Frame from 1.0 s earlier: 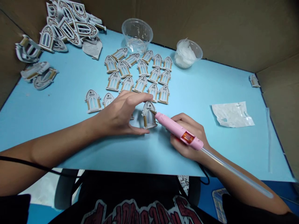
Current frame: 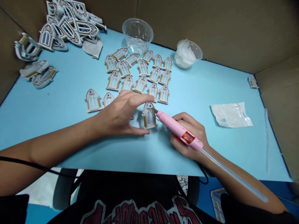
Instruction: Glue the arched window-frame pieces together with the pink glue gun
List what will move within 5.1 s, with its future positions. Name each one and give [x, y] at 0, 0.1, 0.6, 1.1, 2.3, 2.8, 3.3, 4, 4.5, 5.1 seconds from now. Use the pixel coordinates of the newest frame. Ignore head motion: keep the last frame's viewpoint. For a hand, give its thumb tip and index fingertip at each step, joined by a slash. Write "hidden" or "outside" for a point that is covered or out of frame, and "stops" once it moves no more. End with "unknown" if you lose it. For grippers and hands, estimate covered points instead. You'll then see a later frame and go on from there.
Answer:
pink glue gun: [180, 131] [181, 132] [180, 132] [207, 105] [201, 106] [196, 109] [182, 125] [178, 133] stops
white and gold arched window piece: [149, 116] [150, 115] [149, 116] [147, 117] [145, 124] [144, 122] [145, 116] [149, 120] stops
left hand: [149, 129]/[158, 100] [149, 129]/[158, 101] [149, 127]/[156, 101] [145, 130]/[152, 104] [139, 127]/[143, 120] [142, 139]/[139, 116] [141, 128]/[149, 101] [149, 127]/[155, 107] stops
right hand: [174, 134]/[173, 136] [174, 134]/[174, 136] [173, 134]/[174, 137] [193, 114]/[191, 109] [190, 113]/[189, 111] [187, 115]/[184, 114] [176, 129]/[177, 132] [170, 133]/[176, 137] stops

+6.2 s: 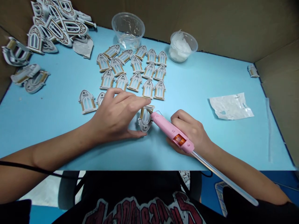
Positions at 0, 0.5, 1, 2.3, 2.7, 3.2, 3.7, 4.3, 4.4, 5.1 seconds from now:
pink glue gun: [173, 133] [172, 133] [173, 132] [174, 131] [174, 131] [173, 132] [174, 131] [172, 130] [173, 130] [196, 97]
left hand: [147, 127]/[151, 105] [147, 126]/[149, 104] [149, 127]/[150, 104] [148, 127]/[154, 101] [148, 127]/[153, 101] [148, 127]/[152, 101] [147, 126]/[154, 100] [147, 125]/[152, 104] [147, 125]/[152, 105] [143, 138]/[148, 112]
right hand: [170, 129]/[175, 137] [170, 128]/[175, 136] [170, 128]/[176, 136] [171, 129]/[174, 135] [171, 130]/[173, 133] [171, 130]/[172, 134] [170, 130]/[172, 133] [170, 129]/[171, 133] [170, 129]/[171, 132] [191, 107]/[194, 109]

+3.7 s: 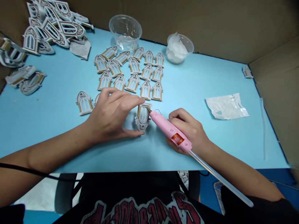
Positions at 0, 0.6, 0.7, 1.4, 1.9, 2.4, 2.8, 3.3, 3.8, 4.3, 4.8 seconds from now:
pink glue gun: [171, 132] [170, 131] [170, 131] [192, 98] [187, 101] [186, 104] [185, 106] [177, 117] [167, 135] [164, 140] [165, 141]
white and gold arched window piece: [143, 117] [142, 117] [142, 117] [142, 125] [149, 132] [207, 56] stops
white and gold arched window piece: hidden hidden hidden hidden [117, 111] [120, 116] [127, 117] [126, 118] [138, 120] [139, 124] [140, 124]
left hand: [145, 127]/[150, 101] [145, 126]/[150, 105] [145, 126]/[149, 106] [141, 139]/[146, 113] [142, 161]/[126, 162] [128, 119]/[124, 110] [128, 129]/[134, 104] [121, 126]/[133, 111] [137, 130]/[146, 100] [140, 135]/[150, 104] [140, 134]/[150, 103]
right hand: [167, 131]/[169, 134] [167, 130]/[169, 133] [168, 130]/[169, 133] [188, 108]/[191, 109] [184, 110]/[187, 109] [184, 112]/[186, 111] [182, 112]/[184, 114] [175, 120]/[176, 122] [167, 128]/[168, 135] [169, 129]/[168, 138] [171, 129]/[169, 138]

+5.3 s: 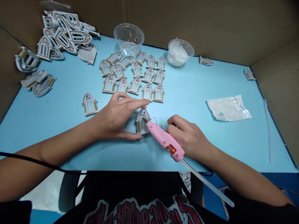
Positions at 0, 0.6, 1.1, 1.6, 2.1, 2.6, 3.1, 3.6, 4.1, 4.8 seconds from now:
left hand: [142, 133]/[150, 105] [142, 134]/[149, 106] [143, 133]/[149, 104] [142, 132]/[149, 104] [143, 131]/[150, 103] [143, 130]/[149, 103] [142, 130]/[149, 102] [143, 130]/[149, 101] stops
right hand: [172, 128]/[170, 137] [172, 129]/[170, 139] [174, 128]/[172, 138] [173, 128]/[172, 138] [173, 128]/[172, 138] [171, 129]/[172, 138] [171, 130]/[171, 137] [170, 131]/[166, 133] stops

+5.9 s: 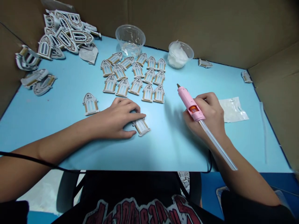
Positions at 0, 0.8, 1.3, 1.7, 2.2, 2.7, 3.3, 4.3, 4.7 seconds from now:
pink glue gun: [191, 105] [184, 111] [176, 130] [170, 135] stops
white and gold arched window piece: [141, 125] [140, 122] [141, 118] [145, 123] stops
left hand: [134, 130]/[144, 119] [137, 136]/[141, 115] [137, 129]/[145, 104] [144, 131]/[149, 110] [144, 133]/[147, 110] [145, 133]/[146, 110] [144, 132]/[148, 109] stops
right hand: [187, 111]/[188, 110] [180, 114]/[180, 117] [173, 128]/[176, 133] [173, 127]/[174, 135] [175, 128]/[176, 138] stops

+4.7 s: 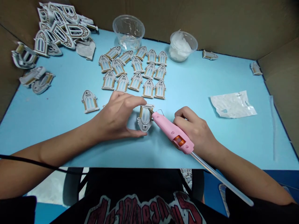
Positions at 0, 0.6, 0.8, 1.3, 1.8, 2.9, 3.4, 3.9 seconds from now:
pink glue gun: [173, 133] [173, 132] [173, 132] [172, 133] [173, 132] [174, 131] [202, 89] [239, 58]
white and gold arched window piece: [145, 118] [145, 118] [145, 118] [145, 119] [145, 118] [144, 116] [138, 110] [146, 114]
left hand: [145, 128]/[146, 106] [146, 129]/[146, 105] [145, 128]/[146, 105] [146, 128]/[146, 106] [145, 128]/[146, 106] [145, 126]/[145, 105] [141, 121]/[139, 97] [145, 122]/[143, 105]
right hand: [177, 126]/[178, 134] [176, 126]/[173, 131] [176, 126]/[173, 132] [176, 126]/[172, 132] [176, 126]/[172, 131] [177, 126]/[172, 130] [198, 99]/[199, 98] [224, 75]/[214, 74]

